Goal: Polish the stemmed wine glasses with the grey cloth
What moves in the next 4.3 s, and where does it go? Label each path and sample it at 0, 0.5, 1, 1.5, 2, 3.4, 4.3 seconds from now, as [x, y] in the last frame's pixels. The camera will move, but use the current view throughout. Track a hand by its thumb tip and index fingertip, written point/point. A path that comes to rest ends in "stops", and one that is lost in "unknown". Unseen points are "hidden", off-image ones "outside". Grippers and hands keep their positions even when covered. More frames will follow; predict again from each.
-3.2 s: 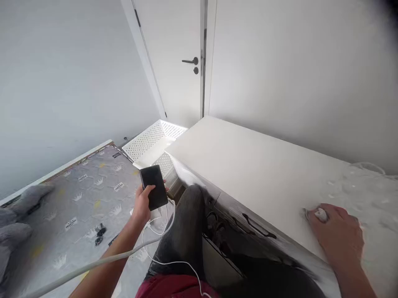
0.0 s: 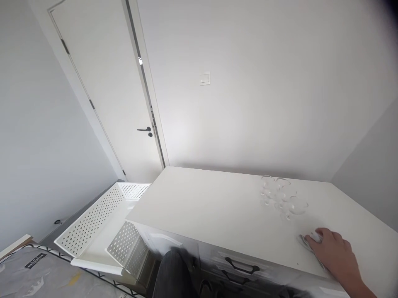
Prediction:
grey cloth: [310, 241] [313, 236] [307, 230] [301, 225] [297, 225] [192, 213] [265, 207]
right hand: [307, 233]/[316, 231] [307, 227]/[312, 228] [300, 225]/[291, 214] [293, 221]/[285, 213] [288, 219]/[281, 215] [188, 209]/[187, 203] [265, 201]/[270, 194]

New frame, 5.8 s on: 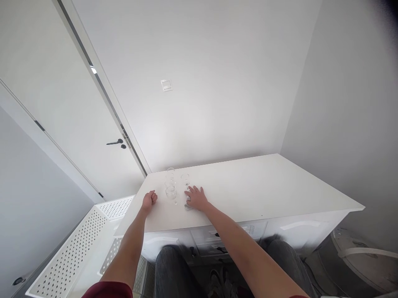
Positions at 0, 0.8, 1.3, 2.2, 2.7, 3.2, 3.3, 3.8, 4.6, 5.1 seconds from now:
grey cloth: [188, 202] [197, 202] [204, 201] [206, 202] [206, 196] [206, 190] [204, 189] [204, 191] [209, 181] [212, 175]
clear stemmed wine glass: [172, 195] [172, 195] [172, 195] [172, 195] [172, 195] [172, 195] [172, 195] [174, 194] [199, 185] [204, 171]
left hand: [156, 191]/[149, 198] [151, 192]/[145, 200] [151, 192]/[144, 201] [151, 192]/[144, 201] [152, 192]/[145, 200] [158, 201]/[161, 207] [162, 200]/[167, 202] [167, 195]/[176, 194] [195, 183]/[198, 180] [207, 169]/[203, 166]
right hand: [187, 200]/[185, 192] [191, 198]/[196, 196] [195, 197]/[199, 192] [196, 201]/[204, 194] unknown

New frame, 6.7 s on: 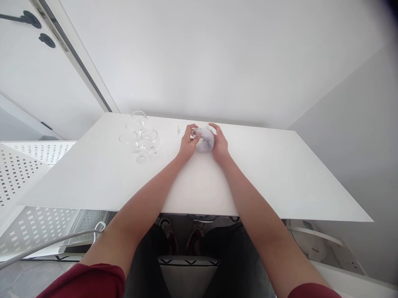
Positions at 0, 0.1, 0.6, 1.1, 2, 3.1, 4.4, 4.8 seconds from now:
grey cloth: [205, 140] [202, 139] [203, 133] [218, 133] [215, 137] [215, 135] [218, 133] [211, 131]
clear stemmed wine glass: [197, 135] [196, 134] [197, 132] [207, 144] [205, 128] [214, 138] [211, 136] [206, 131]
left hand: [200, 132]/[198, 129] [201, 133]/[199, 129] [204, 134]/[202, 128] [201, 129]/[210, 143] [203, 134]/[203, 141] [214, 144]/[209, 151] [212, 147]/[209, 152] [210, 140]/[208, 145]
right hand: [217, 127]/[207, 125] [213, 129]/[205, 126] [207, 134]/[207, 126] [224, 131]/[225, 128] [219, 130]/[217, 125] [224, 127]/[213, 135] [217, 129]/[221, 125] [209, 129]/[206, 131]

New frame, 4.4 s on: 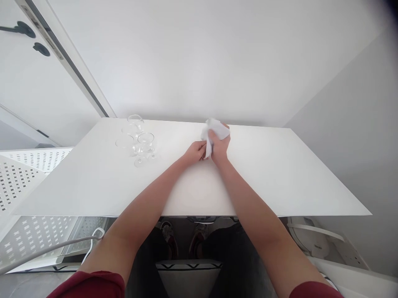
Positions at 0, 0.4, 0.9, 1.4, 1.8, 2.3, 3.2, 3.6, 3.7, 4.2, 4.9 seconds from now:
grey cloth: [214, 134] [207, 133] [194, 152] [195, 154] [198, 155] [197, 155] [215, 137] [217, 135] [213, 137] [209, 132] [211, 142]
clear stemmed wine glass: [208, 137] [204, 133] [194, 135] [190, 138] [188, 139] [191, 138] [196, 136] [195, 135] [195, 135] [194, 133] [196, 136]
left hand: [209, 149]/[207, 153] [207, 141]/[205, 146] [188, 129]/[199, 129] [191, 129]/[195, 135] [188, 128]/[193, 134] [191, 127]/[194, 133] [206, 142]/[194, 131] [201, 134]/[193, 131] [201, 133]/[192, 132] [202, 136]/[191, 131] [205, 137]/[196, 132]
right hand: [213, 130]/[217, 126] [205, 130]/[203, 132] [192, 143]/[190, 143] [188, 147]/[188, 149] [190, 148]/[189, 150] [191, 146]/[191, 147] [217, 127]/[212, 131] [219, 127]/[215, 135] [218, 126]/[214, 135] [215, 128]/[210, 128] [220, 128]/[212, 135]

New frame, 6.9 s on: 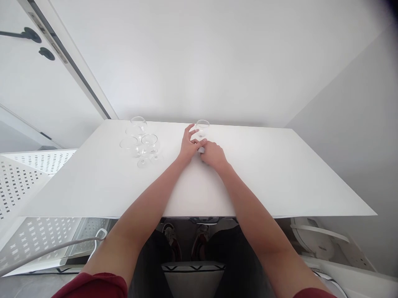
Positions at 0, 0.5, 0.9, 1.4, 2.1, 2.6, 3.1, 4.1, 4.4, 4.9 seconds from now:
grey cloth: [202, 149] [220, 150] [219, 150] [178, 152] [208, 145] [210, 142] [207, 139] [204, 136] [200, 140] [200, 139]
clear stemmed wine glass: [201, 132] [247, 130] stops
clear stemmed wine glass: [150, 145] [150, 145] [150, 145] [150, 145] [199, 129] [193, 137] [190, 132] [193, 132] [196, 133] [196, 133]
left hand: [207, 140]/[196, 125] [202, 135]/[194, 129] [201, 134]/[195, 131] unknown
right hand: [202, 154]/[199, 149] [220, 151]/[224, 148] [220, 150]/[223, 148] [178, 154]/[171, 134] [207, 130]/[207, 134] [223, 125]/[214, 128] [226, 123]/[211, 130] [202, 136]/[206, 128] [204, 141]/[205, 123] [204, 145]/[203, 123]

